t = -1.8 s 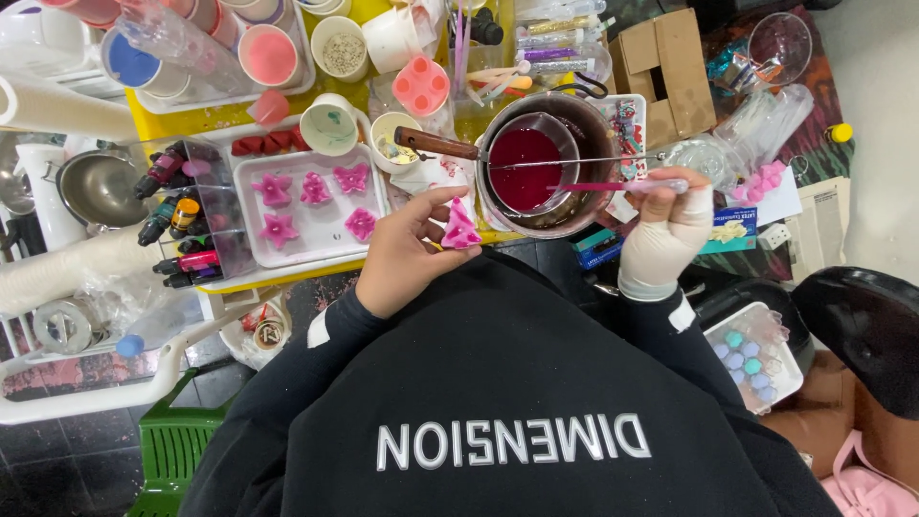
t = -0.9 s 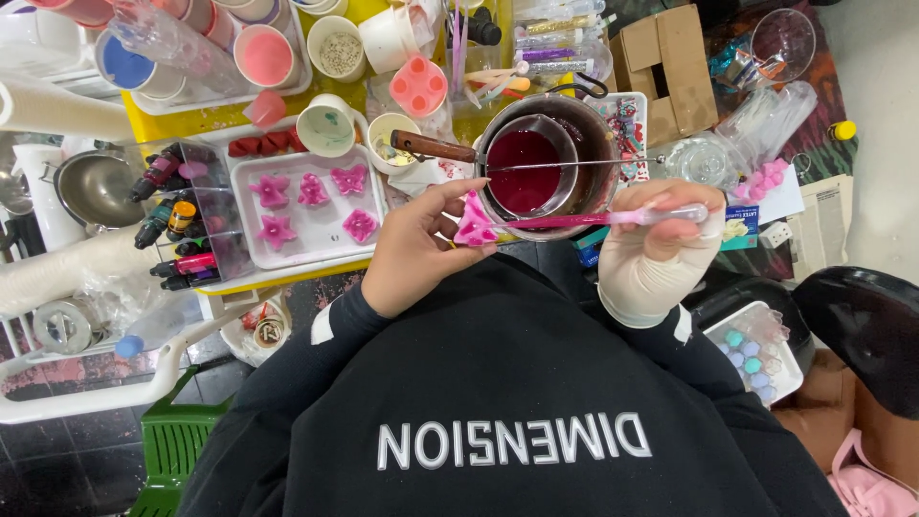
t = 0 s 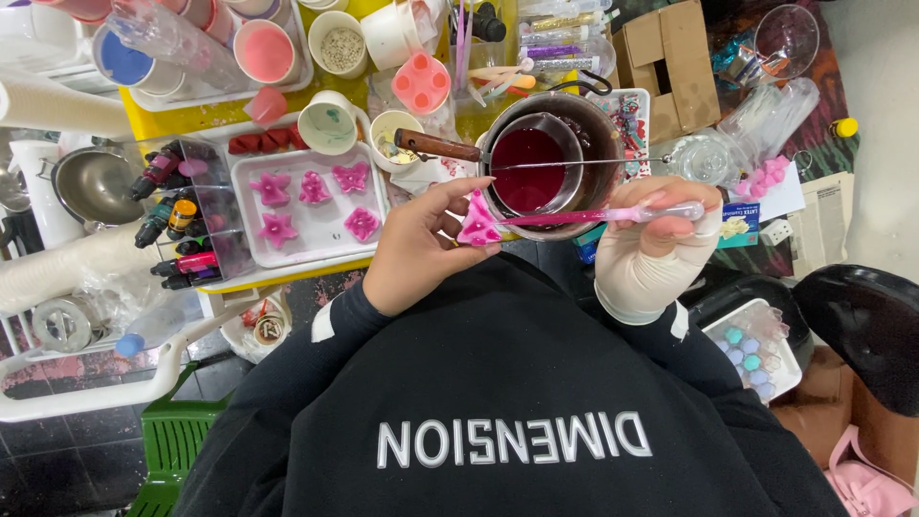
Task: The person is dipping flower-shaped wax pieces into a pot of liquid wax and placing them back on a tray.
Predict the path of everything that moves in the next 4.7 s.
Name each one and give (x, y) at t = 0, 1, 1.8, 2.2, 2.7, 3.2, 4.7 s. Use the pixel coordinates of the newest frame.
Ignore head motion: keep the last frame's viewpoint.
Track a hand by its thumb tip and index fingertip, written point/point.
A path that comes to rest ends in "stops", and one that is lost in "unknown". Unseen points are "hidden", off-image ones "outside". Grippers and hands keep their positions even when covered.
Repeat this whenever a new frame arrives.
plastic pipette with pink wax: (600, 215) (667, 204) (591, 255) (586, 249) (582, 239) (600, 249) (625, 194)
pink wax flower: (478, 223) (474, 227) (492, 229) (492, 231) (493, 232) (492, 232) (449, 230)
left hand: (492, 254)/(489, 178) (490, 254)/(486, 183) (506, 255)/(507, 183) (504, 257)/(506, 184) (505, 260)/(509, 187) (505, 260)/(506, 188) (464, 255)/(457, 189)
right hand: (674, 237)/(655, 207) (764, 221)/(741, 207) (639, 297)/(640, 254) (628, 285)/(629, 247) (625, 276)/(629, 237) (663, 288)/(660, 244) (659, 208)/(668, 191)

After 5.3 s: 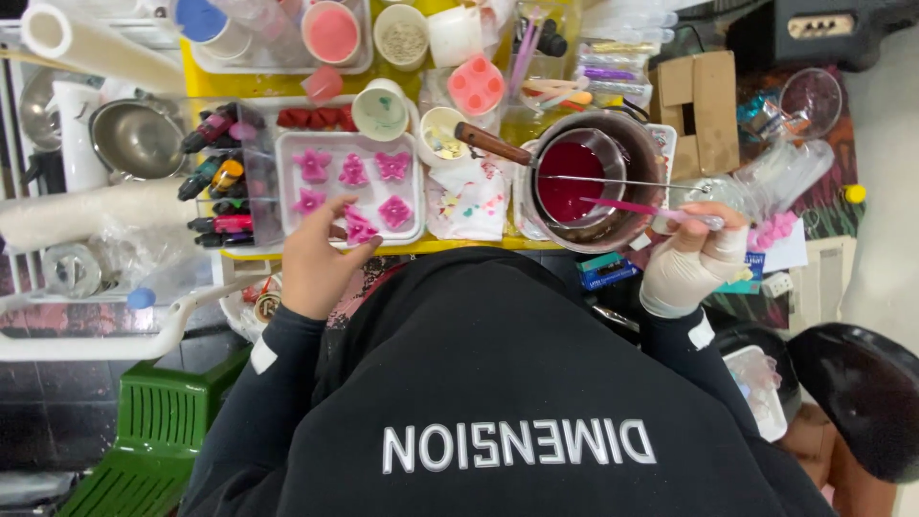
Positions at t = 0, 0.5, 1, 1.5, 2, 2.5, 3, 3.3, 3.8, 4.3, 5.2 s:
plastic pipette with pink wax: (652, 211) (645, 213) (645, 214) (643, 217) (643, 221) (642, 222) (643, 223) (641, 218) (675, 221) (713, 260) (676, 264)
pink wax flower: (358, 225) (348, 219) (353, 208) (360, 212) stops
pink wax flower: (312, 164) (312, 164) (312, 164) (312, 164) (324, 160) (345, 171) (435, 208) (454, 227) (495, 239) (551, 237) (545, 246)
left hand: (378, 242)/(353, 197) (359, 233)/(346, 196) (360, 220)/(344, 190) (326, 191)/(300, 155) (328, 181)/(310, 161) (359, 190)/(332, 160) (451, 230)/(438, 176) (476, 253)/(467, 199) (509, 269)/(513, 213) (561, 265)/(564, 212) (555, 272)/(557, 222)
right hand: (693, 225)/(698, 214) (687, 222)/(690, 212) (690, 225)/(693, 216) (687, 228)/(690, 219) (688, 231)/(689, 220) (683, 232)/(685, 224) (682, 237)/(684, 226) (676, 234)/(679, 222) (728, 244)/(726, 230) (816, 305)/(786, 283) (759, 306)/(741, 276)

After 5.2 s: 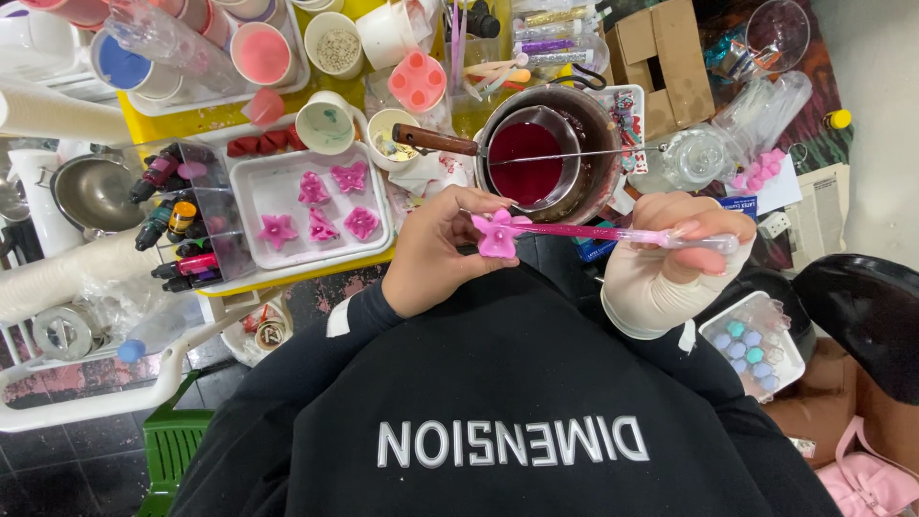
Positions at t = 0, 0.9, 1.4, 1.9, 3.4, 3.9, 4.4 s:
plastic pipette with pink wax: (620, 234) (615, 235) (621, 242) (624, 220) (660, 190) (646, 212) (630, 206)
pink wax flower: (498, 234) (491, 230) (486, 226) (488, 224) (530, 202) stops
left hand: (510, 260)/(500, 209) (505, 255)/(493, 206) (498, 253)/(484, 199) (500, 253)/(489, 197) (532, 232)/(535, 170) (541, 219)/(526, 164) (544, 223)/(530, 163)
right hand: (707, 266)/(689, 236) (702, 267)/(682, 237) (714, 275)/(694, 244) (726, 245)/(690, 223) (760, 201)/(723, 193) (734, 236)/(716, 210) (718, 213)/(693, 196)

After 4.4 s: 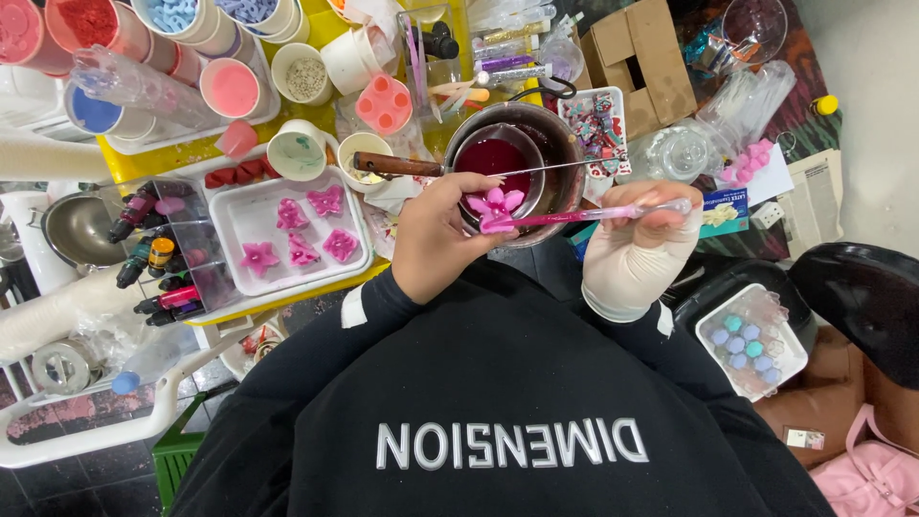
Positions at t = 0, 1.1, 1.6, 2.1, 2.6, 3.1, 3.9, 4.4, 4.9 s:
plastic pipette with pink wax: (592, 215) (606, 209) (610, 219) (606, 220) (629, 220) (606, 208) stops
pink wax flower: (495, 210) (492, 214) (492, 211) (491, 210) (493, 214) (499, 231) stops
left hand: (511, 235)/(493, 178) (505, 239)/(488, 180) (508, 236)/(489, 179) (506, 235)/(488, 176) (506, 240)/(491, 181) (508, 257)/(492, 173) stops
right hand: (675, 219)/(653, 203) (694, 217)/(670, 204) (697, 229)/(669, 219) (687, 236)/(667, 213) (727, 240)/(702, 222) (686, 207)/(658, 199) (683, 209)/(656, 200) (699, 215)/(668, 206) (696, 215)/(665, 208)

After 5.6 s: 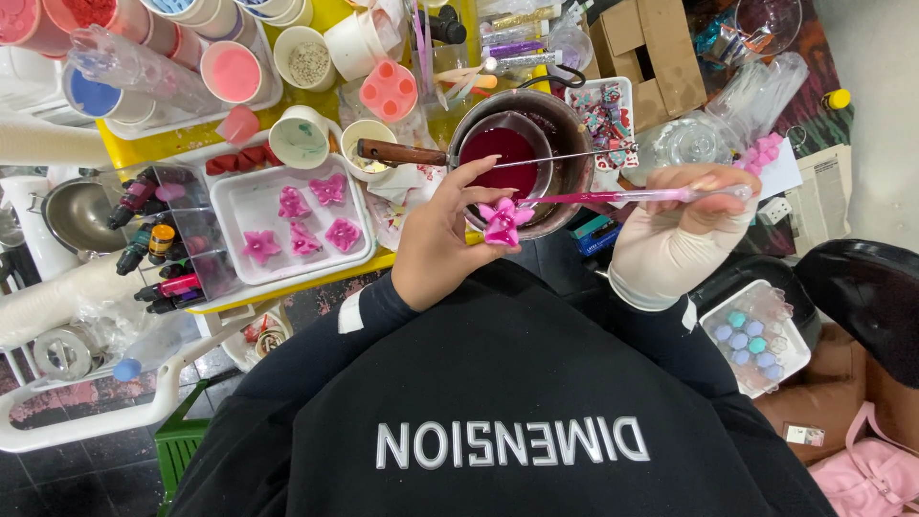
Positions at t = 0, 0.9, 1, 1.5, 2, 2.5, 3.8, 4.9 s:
plastic pipette with pink wax: (632, 195) (629, 209) (631, 208) (647, 202) (625, 200) (641, 194) (651, 180) (634, 186)
pink wax flower: (503, 221) (499, 218) (500, 217) (498, 212) (496, 213) (497, 218) (515, 205) (494, 206)
left hand: (516, 247)/(488, 156) (513, 246)/(483, 153) (512, 242)/(481, 152) (508, 239)/(478, 151) (506, 237)/(476, 151) (508, 242)/(478, 154) (529, 234)/(494, 143) (510, 233)/(472, 144)
right hand: (734, 206)/(698, 199) (723, 214)/(696, 205) (726, 216)/(701, 204) (750, 209)/(717, 207) (716, 198)/(688, 198) (738, 201)/(706, 198) (748, 176)/(731, 165) (730, 189)/(700, 182)

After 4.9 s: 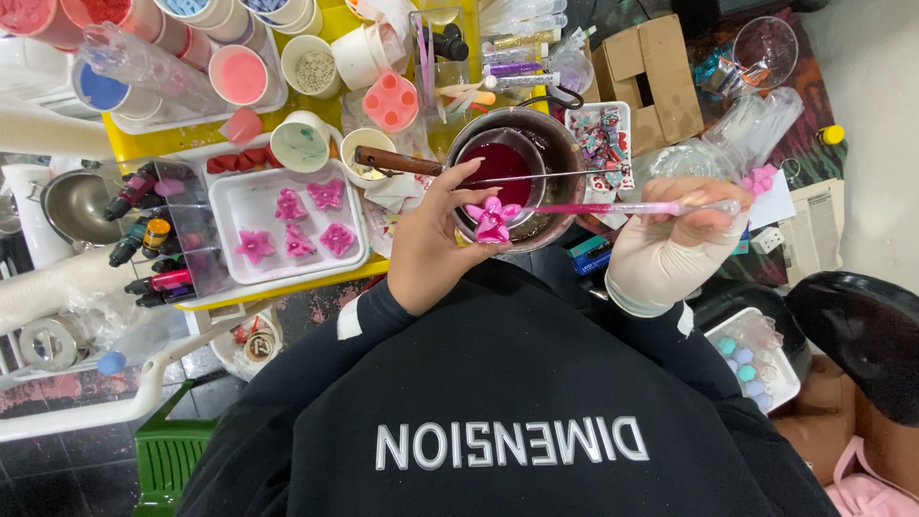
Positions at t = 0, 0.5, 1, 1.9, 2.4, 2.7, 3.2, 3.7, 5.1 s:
plastic pipette with pink wax: (629, 208) (595, 209) (589, 208) (587, 206) (603, 212) (599, 212) (596, 211) (595, 211) (588, 229)
left hand: (506, 247)/(474, 159) (500, 251)/(488, 178) (501, 253)/(479, 149) (497, 249)/(470, 147) (495, 255)/(470, 152) (492, 257)/(465, 154) (492, 258)/(463, 152) (492, 257)/(463, 151) (500, 238)/(462, 144)
right hand: (720, 217)/(692, 208) (673, 210)/(652, 209) (662, 219)/(643, 205) (660, 216)/(641, 203) (688, 224)/(666, 215) (682, 222)/(658, 213) (674, 223)/(653, 211) (677, 222)/(655, 210) (664, 249)/(651, 236)

